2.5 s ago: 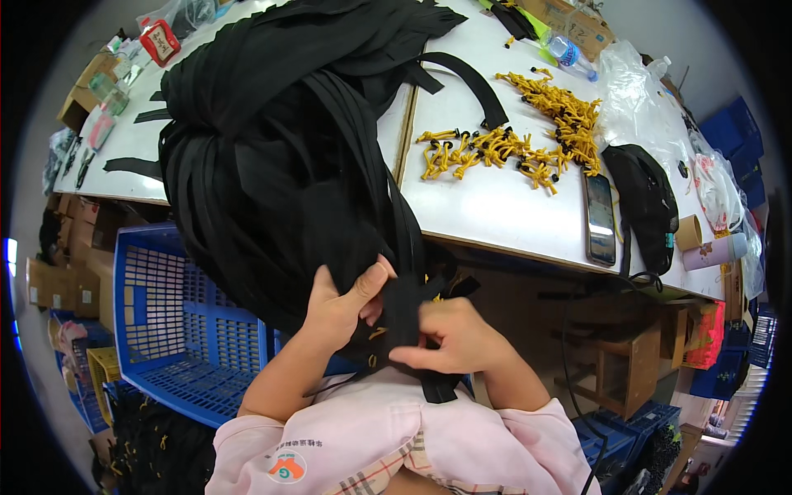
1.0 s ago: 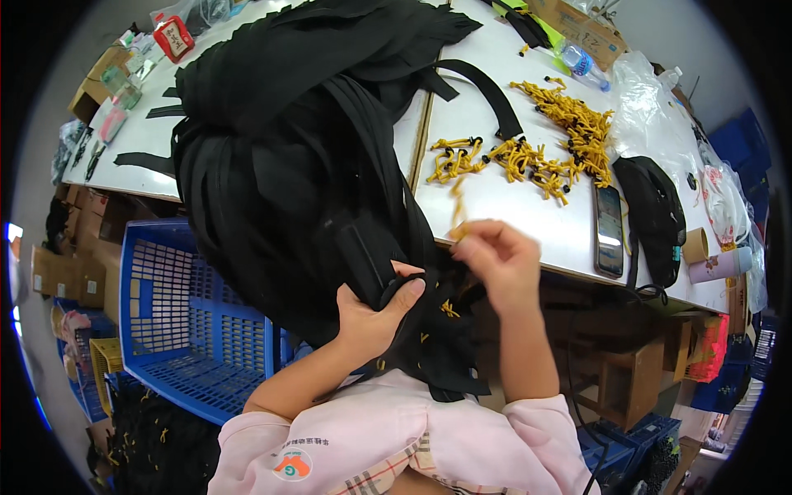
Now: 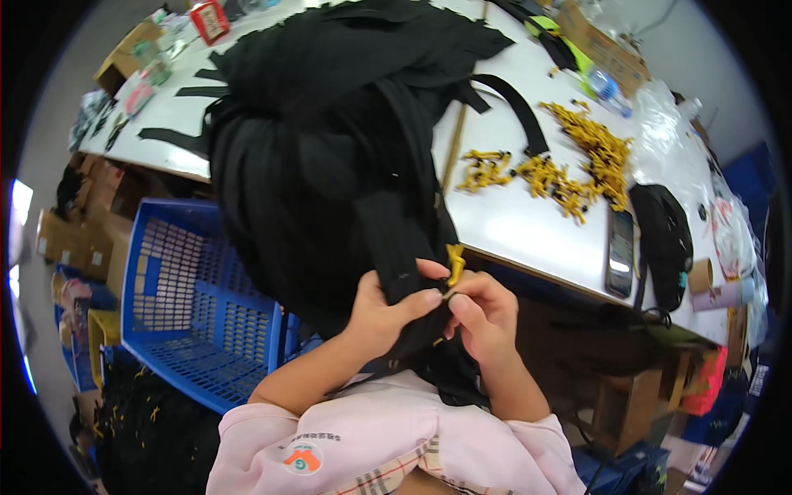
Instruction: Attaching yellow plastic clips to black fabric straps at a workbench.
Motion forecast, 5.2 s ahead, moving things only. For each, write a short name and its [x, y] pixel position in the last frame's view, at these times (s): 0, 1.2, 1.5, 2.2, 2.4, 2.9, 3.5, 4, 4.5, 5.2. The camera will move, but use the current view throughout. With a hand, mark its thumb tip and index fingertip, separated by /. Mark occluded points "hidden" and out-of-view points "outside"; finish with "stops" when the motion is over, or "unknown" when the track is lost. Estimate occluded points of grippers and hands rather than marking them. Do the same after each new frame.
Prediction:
bunch of black fabric straps: [391, 254] [404, 275] [402, 277] [419, 278] [424, 289] [369, 343] [404, 259] [409, 280] [402, 254] [407, 266]
yellow cord zipper pull: [454, 265] [461, 278] [478, 275] [474, 280] [460, 292] [428, 313] hidden hidden hidden hidden
yellow cord zipper pull: hidden hidden hidden hidden hidden hidden hidden hidden [478, 213] [456, 264]
left hand: [435, 296]/[438, 272] [449, 317]/[456, 297] [450, 312]/[451, 290] [445, 315]/[450, 304] [450, 318]/[452, 307] [435, 313]/[420, 314] [449, 301]/[449, 267] [449, 296]/[443, 288] [447, 286]/[444, 275] [446, 291]/[447, 268]
right hand: [454, 299]/[451, 296] [455, 320]/[453, 326] [456, 308]/[463, 306] [462, 308]/[471, 302] [460, 317]/[465, 304] [416, 362]/[419, 347] [463, 311]/[470, 303] [453, 283]/[449, 293] [487, 240]/[485, 227] [454, 294]/[458, 286]

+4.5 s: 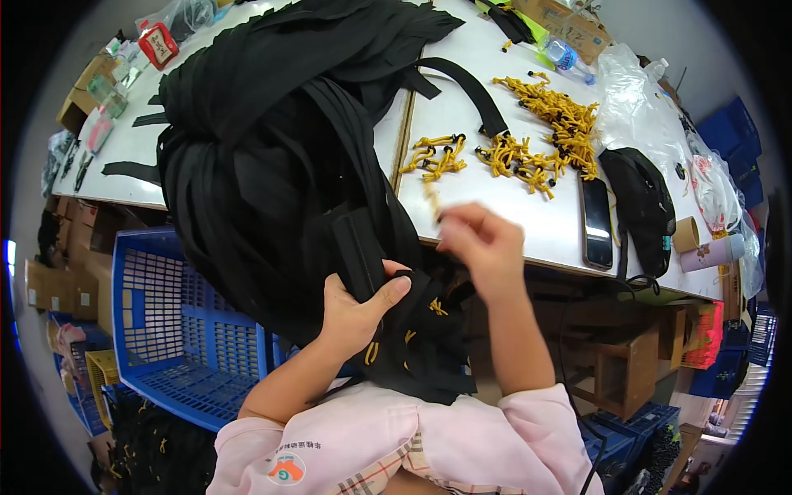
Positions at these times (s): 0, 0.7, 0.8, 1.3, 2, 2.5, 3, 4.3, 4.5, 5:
bunch of black fabric straps: [358, 256] [362, 268] [357, 256] [366, 269] [378, 282] [398, 278] [376, 270] [378, 262] [385, 275] [376, 286]
yellow cord zipper pull: [433, 202] [415, 260] [418, 271] [407, 268] [408, 277] hidden hidden hidden hidden hidden
yellow cord zipper pull: hidden hidden hidden hidden hidden hidden hidden [455, 206] [423, 252] [414, 264]
left hand: [408, 283]/[405, 272] [406, 290]/[404, 265] [404, 287]/[406, 266] [403, 297]/[415, 280] [407, 290]/[404, 287] [417, 302]/[420, 316] [420, 301]/[419, 291] [416, 286]/[416, 278] [422, 294]/[419, 282] [414, 297]/[411, 276]
right hand: [446, 229]/[443, 216] [417, 291]/[419, 282] [424, 290]/[424, 286] [417, 295]/[421, 298] [407, 302]/[418, 293] [429, 285]/[434, 255] [430, 299]/[428, 304] [478, 221]/[476, 214] [437, 285]/[440, 271] [423, 300]/[426, 289]

